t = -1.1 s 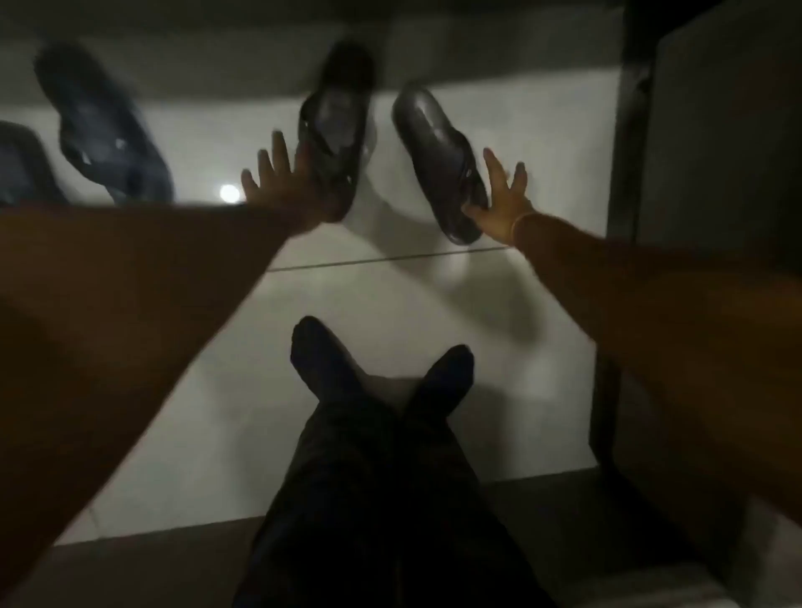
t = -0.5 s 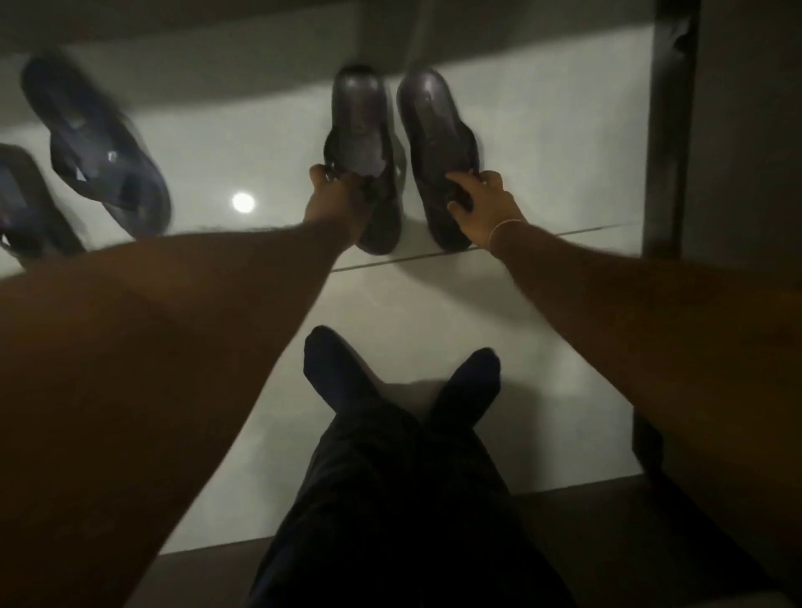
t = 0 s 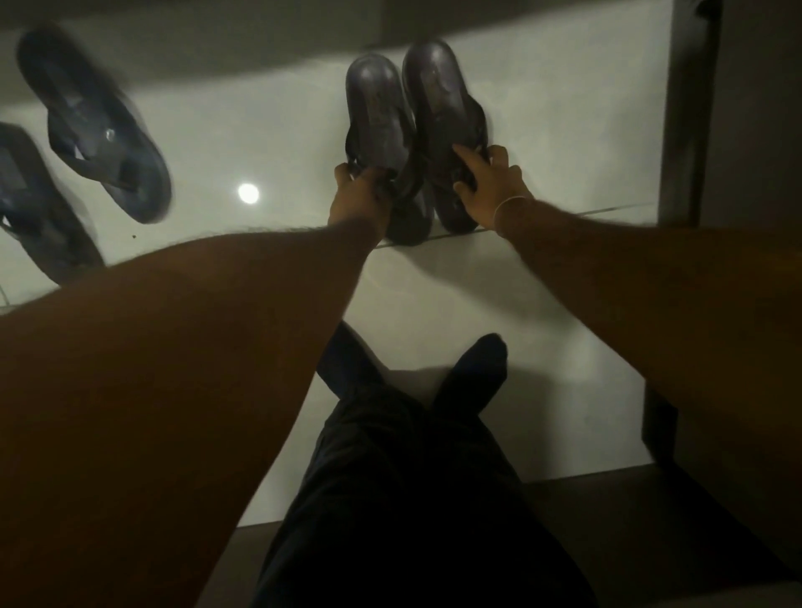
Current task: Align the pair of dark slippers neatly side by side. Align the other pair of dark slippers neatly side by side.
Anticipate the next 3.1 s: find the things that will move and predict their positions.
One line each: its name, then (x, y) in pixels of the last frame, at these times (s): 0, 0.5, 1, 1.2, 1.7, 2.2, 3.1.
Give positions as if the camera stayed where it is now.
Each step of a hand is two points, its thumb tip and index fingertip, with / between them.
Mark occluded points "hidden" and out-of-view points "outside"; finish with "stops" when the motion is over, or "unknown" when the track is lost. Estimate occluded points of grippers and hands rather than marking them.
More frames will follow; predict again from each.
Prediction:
dark blue flip-flop: (94, 125) (94, 125) (94, 125) (94, 125) (94, 125) (94, 125) (103, 183)
left hand: (384, 191)/(391, 179) (367, 254)/(328, 193) (176, 229)/(60, 84) (19, 283)/outside outside (12, 267)/outside (48, 274)/(29, 223)
right hand: (456, 184)/(457, 147) (449, 223)/(467, 152) (280, 197)/outside (188, 209)/outside (21, 319)/(9, 225) (58, 185)/(58, 129) (93, 260)/(85, 211)

